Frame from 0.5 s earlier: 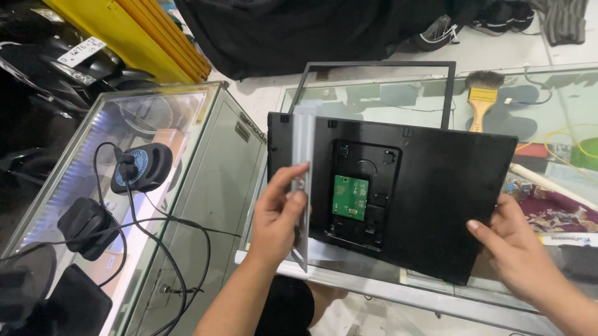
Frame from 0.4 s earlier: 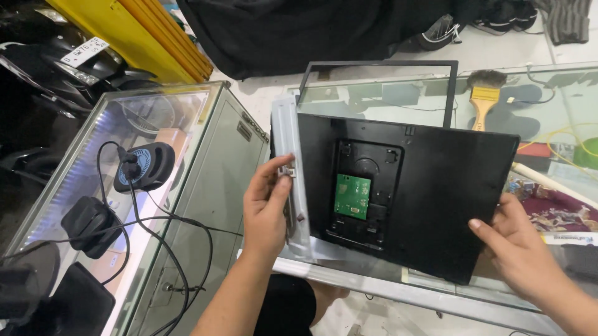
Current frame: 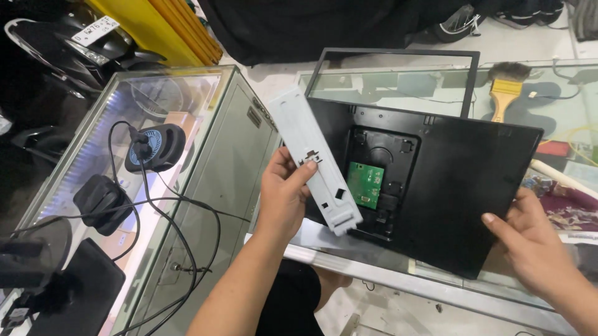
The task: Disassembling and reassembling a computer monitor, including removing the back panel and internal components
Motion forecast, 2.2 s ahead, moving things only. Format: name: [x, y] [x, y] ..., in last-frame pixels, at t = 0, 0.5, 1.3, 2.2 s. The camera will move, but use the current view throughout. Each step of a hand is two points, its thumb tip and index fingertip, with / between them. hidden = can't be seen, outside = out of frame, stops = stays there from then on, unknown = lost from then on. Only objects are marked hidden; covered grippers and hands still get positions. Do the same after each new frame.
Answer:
silver metal bracket: [314, 162] [298, 168] [306, 167] [292, 160]
black monitor back panel with green circuit board: [408, 182] [404, 182] [398, 197] [397, 196]
left hand: [313, 164]/[307, 153] [301, 176]/[296, 156] [307, 176]/[308, 167] [298, 210]/[288, 157]

